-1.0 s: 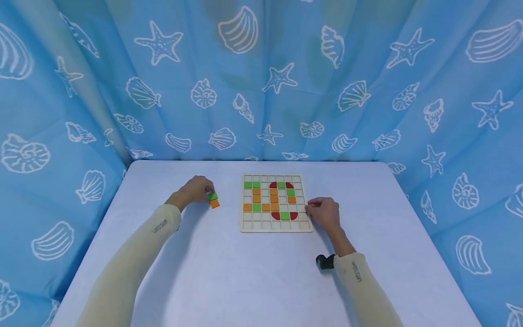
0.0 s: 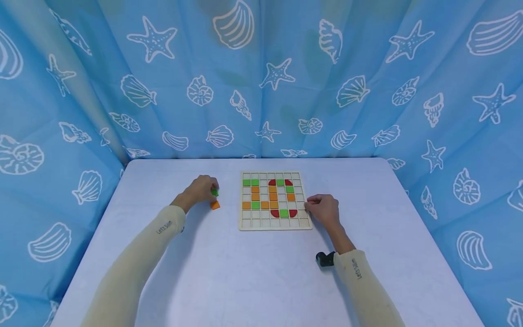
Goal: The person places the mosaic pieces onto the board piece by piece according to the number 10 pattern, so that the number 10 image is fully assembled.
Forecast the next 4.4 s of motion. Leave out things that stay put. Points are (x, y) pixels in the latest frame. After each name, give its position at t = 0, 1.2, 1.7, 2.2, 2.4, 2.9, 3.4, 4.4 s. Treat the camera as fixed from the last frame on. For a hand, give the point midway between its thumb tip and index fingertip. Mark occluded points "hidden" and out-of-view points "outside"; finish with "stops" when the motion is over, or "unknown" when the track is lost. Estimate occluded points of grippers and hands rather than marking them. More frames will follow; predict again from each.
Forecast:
green square tile: (215, 193) (285, 198) (293, 204) stops
left hand: (224, 193) (291, 199) (298, 203) (298, 203) (299, 203) (298, 202) (280, 198) (253, 205)

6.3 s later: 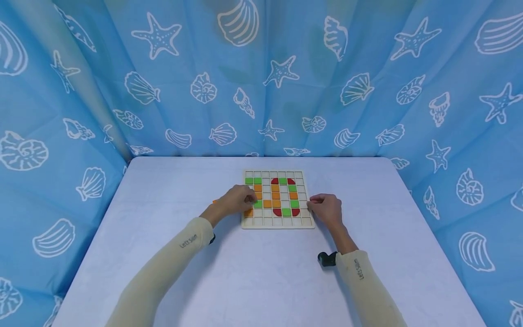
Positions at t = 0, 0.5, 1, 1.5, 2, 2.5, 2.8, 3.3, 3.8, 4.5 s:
left hand: (260, 203) (264, 203) (265, 203) (265, 208) (266, 211) (274, 203) (275, 203) stops

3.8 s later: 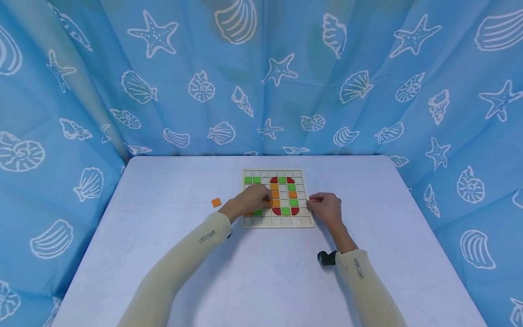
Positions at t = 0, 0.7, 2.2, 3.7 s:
orange square tile: (216, 203) (216, 203) (216, 201) (257, 202)
left hand: (276, 203) (275, 206) (224, 201) (263, 203)

